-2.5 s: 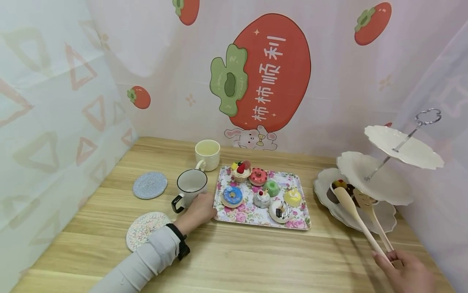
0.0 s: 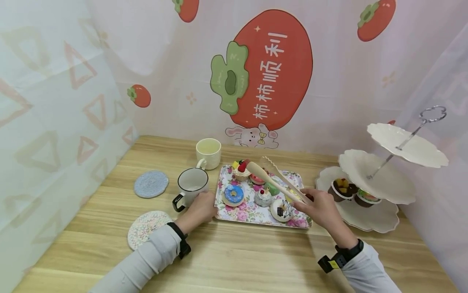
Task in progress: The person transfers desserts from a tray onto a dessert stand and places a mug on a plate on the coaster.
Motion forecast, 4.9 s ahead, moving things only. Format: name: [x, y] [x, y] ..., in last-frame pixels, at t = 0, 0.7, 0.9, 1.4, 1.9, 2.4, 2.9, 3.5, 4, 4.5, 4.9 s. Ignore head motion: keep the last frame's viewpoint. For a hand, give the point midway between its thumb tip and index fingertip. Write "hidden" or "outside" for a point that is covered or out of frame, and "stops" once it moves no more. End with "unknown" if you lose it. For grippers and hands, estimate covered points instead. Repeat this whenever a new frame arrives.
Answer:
cream serving tongs: [276, 180] [263, 178] [261, 177] [260, 177] [260, 178] [260, 178] [261, 179] [264, 176] [271, 181] [284, 184] [297, 188]
cream fruit tart: [241, 169] [241, 169] [241, 169] [241, 169] [241, 168] [240, 168] [241, 168] [242, 163] [248, 168] [257, 168] [269, 169]
right hand: [293, 199] [278, 193] [276, 192] [274, 194] [273, 196] [274, 196] [273, 196] [277, 195] [286, 201] [296, 206] [308, 211]

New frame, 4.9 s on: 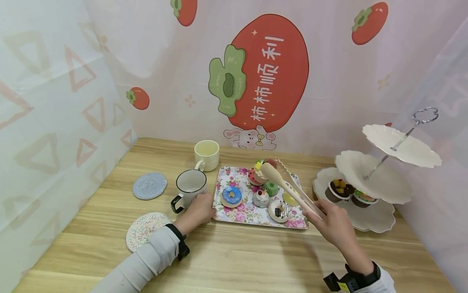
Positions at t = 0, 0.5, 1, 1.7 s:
cream serving tongs: [294, 189] [308, 193] [319, 197] [332, 207]
cream fruit tart: [266, 169] [280, 170] [290, 172] [305, 179]
right hand: [305, 211] [318, 216] [327, 220] [341, 233]

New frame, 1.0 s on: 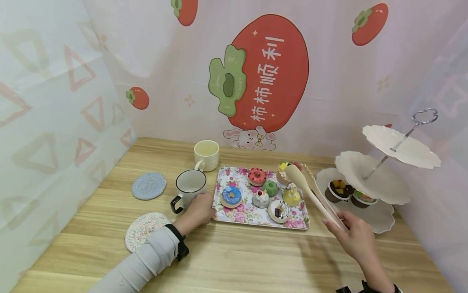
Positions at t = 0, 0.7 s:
cream serving tongs: [319, 198] [332, 207]
cream fruit tart: [290, 173] [305, 180]
right hand: [327, 220] [341, 233]

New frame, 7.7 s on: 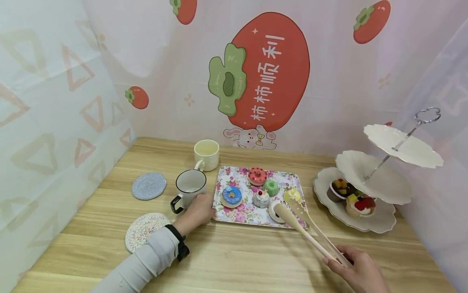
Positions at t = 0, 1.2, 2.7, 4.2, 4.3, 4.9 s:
cream serving tongs: [312, 231] [311, 231] [314, 228] [372, 189] [373, 187] [370, 181]
white donut with chocolate drizzle: [279, 211] [278, 211] [286, 202] [352, 162] stops
right hand: [327, 255] [328, 264] [333, 252] [387, 221] [389, 219] [385, 211]

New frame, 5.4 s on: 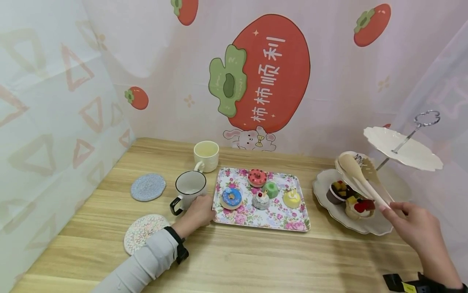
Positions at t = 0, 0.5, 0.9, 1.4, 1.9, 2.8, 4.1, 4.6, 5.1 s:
cream serving tongs: [370, 184] [370, 184] [370, 183] [372, 183] [369, 180] [344, 181] [286, 192] [269, 201] [260, 207]
right hand: [385, 206] [392, 204] [390, 206] [393, 206] [387, 207] [357, 207] [301, 215] [285, 219] [277, 224]

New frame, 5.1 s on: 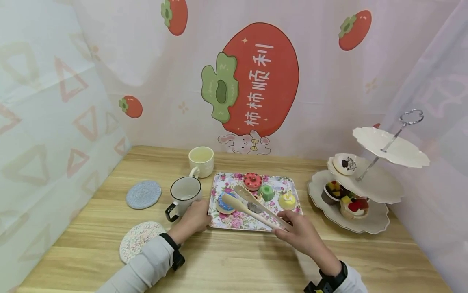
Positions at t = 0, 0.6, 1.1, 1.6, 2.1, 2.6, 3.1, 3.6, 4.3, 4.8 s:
cream serving tongs: [255, 209] [253, 211] [251, 214] [251, 214] [251, 214] [251, 214] [253, 212] [258, 210] [273, 207] [290, 202]
blue frosted donut: [227, 203] [227, 203] [227, 203] [227, 202] [228, 202] [228, 201] [230, 198] [235, 193] [249, 189] [265, 183]
right hand: [272, 225] [269, 224] [268, 223] [268, 228] [268, 233] [267, 230] [269, 227] [278, 230] [294, 224] [312, 222]

